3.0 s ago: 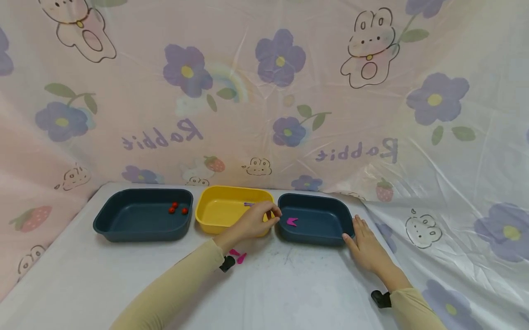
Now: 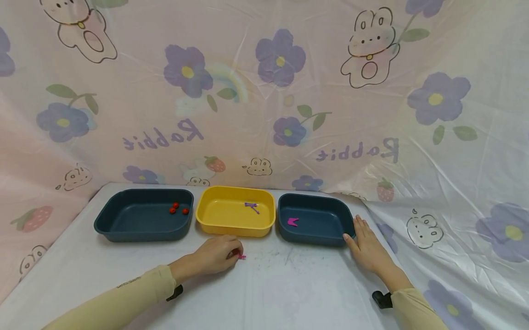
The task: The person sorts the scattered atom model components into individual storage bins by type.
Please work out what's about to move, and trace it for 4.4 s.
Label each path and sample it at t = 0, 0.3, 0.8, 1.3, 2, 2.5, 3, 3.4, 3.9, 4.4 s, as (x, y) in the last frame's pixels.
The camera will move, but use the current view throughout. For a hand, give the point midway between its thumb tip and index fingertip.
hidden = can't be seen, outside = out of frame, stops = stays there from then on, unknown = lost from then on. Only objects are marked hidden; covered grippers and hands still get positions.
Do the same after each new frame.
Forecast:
pink plastic bond piece: (241, 257) (243, 255) (257, 237) (276, 225) (298, 216) (309, 216) (310, 212) (302, 224) stops
left hand: (241, 260) (244, 257) (258, 240) (278, 227) (300, 218) (311, 218) (312, 213) (312, 212) (310, 215) (301, 221)

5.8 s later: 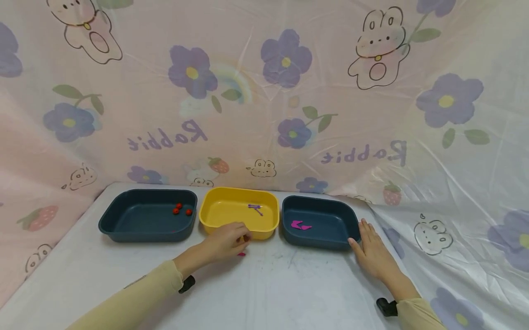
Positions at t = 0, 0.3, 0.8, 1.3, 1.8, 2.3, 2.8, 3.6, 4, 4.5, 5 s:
pink plastic bond piece: (241, 255) (241, 255) (240, 254) (241, 254) (241, 254) (240, 256) (247, 252) (270, 231) (283, 222) (296, 212) (301, 210)
left hand: (252, 246) (244, 253) (240, 258) (241, 258) (241, 258) (240, 259) (246, 255) (271, 233) (284, 224) (296, 214) (302, 211)

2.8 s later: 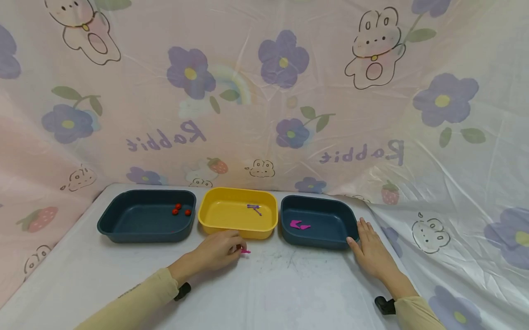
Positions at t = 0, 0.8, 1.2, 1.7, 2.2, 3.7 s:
pink plastic bond piece: (246, 251) (268, 230) (282, 222) (295, 211) (300, 210) (294, 218)
left hand: (245, 254) (270, 232) (282, 224) (295, 213) (301, 211) (298, 208)

